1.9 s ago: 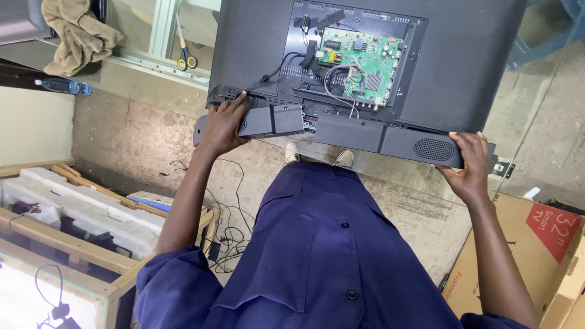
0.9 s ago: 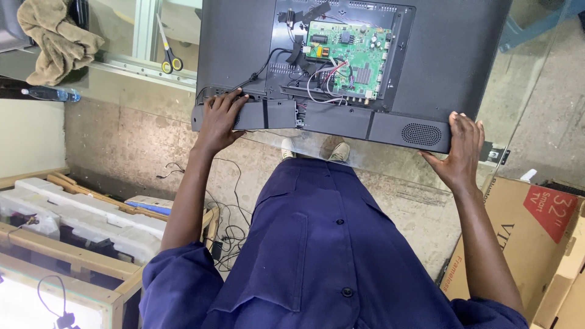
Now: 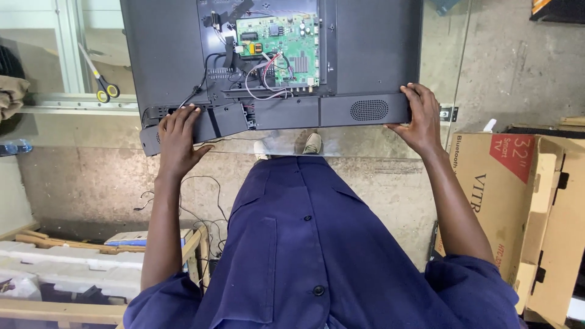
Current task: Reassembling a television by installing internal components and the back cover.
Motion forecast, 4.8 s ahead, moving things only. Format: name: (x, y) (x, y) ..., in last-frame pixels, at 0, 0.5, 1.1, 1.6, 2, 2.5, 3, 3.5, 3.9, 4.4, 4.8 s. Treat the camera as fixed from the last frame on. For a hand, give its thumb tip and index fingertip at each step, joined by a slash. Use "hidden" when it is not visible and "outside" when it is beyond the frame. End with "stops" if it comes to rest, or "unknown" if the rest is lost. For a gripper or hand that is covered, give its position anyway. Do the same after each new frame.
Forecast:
grey cable with white connector: (249, 87) (249, 87) (249, 87) (242, 97) (247, 108) (238, 106) (244, 108) (243, 99) (250, 102) stops
left hand: (212, 147)/(200, 109) (209, 145)/(202, 110) (217, 143)/(196, 109) (239, 87)/(236, 87) (249, 126)/(247, 130) (235, 97)/(238, 91) (249, 109)/(251, 109) (231, 82)/(236, 82) (240, 85)/(245, 87) (237, 81)/(246, 89) (239, 80)/(250, 90)
right hand: (386, 124)/(401, 87) (384, 126)/(403, 89) (379, 139)/(407, 89) (257, 107)/(255, 97) (255, 117)/(254, 117) (257, 116)/(256, 128) (244, 112)/(247, 111) (257, 108)/(262, 111) (264, 109)/(268, 113) (267, 107)/(272, 110) (267, 106)/(270, 108)

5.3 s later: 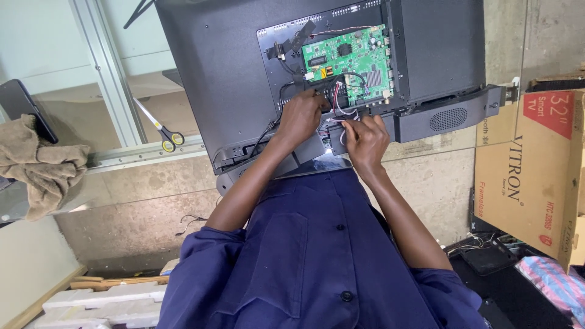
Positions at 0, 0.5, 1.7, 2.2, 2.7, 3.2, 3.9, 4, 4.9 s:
grey cable with white connector: (333, 122) (322, 124) (315, 103) (346, 118) (342, 125) (338, 113) (338, 113) (338, 113) (334, 119)
red, black and white wire: (336, 99) (336, 99) (345, 99) (335, 121) (335, 118) (333, 125) (337, 120) (337, 120) (324, 102)
left hand: (319, 107)/(325, 109) (325, 107)/(323, 107) (299, 78)/(300, 75) (327, 104)/(324, 96) (328, 128)/(331, 127) (323, 125)/(327, 120) (321, 114)/(323, 113) (323, 114)/(322, 114) (318, 91)/(317, 94)
right hand: (343, 121)/(346, 123) (337, 120)/(340, 125) (341, 109)/(343, 105) (342, 131)/(345, 132) (345, 127)/(335, 114) (338, 131)/(337, 127) (346, 126)/(349, 127) (345, 126)/(346, 127) (341, 126)/(342, 122)

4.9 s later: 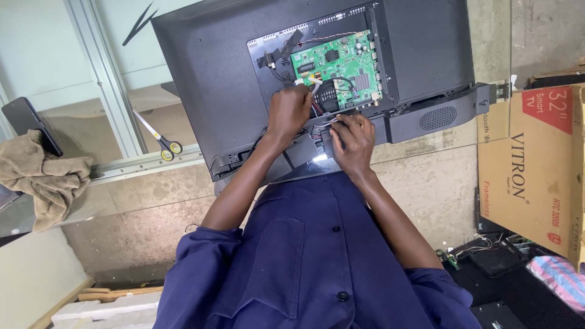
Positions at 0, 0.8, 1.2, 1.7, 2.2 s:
left hand: (308, 96)/(308, 98) (302, 84)/(304, 89) (312, 79)/(300, 61) (371, 158)/(380, 131) (382, 141)/(397, 111)
right hand: (332, 129)/(332, 124) (343, 134)/(336, 122) (361, 133)/(354, 122) (474, 131)/(501, 103) (485, 113)/(496, 80)

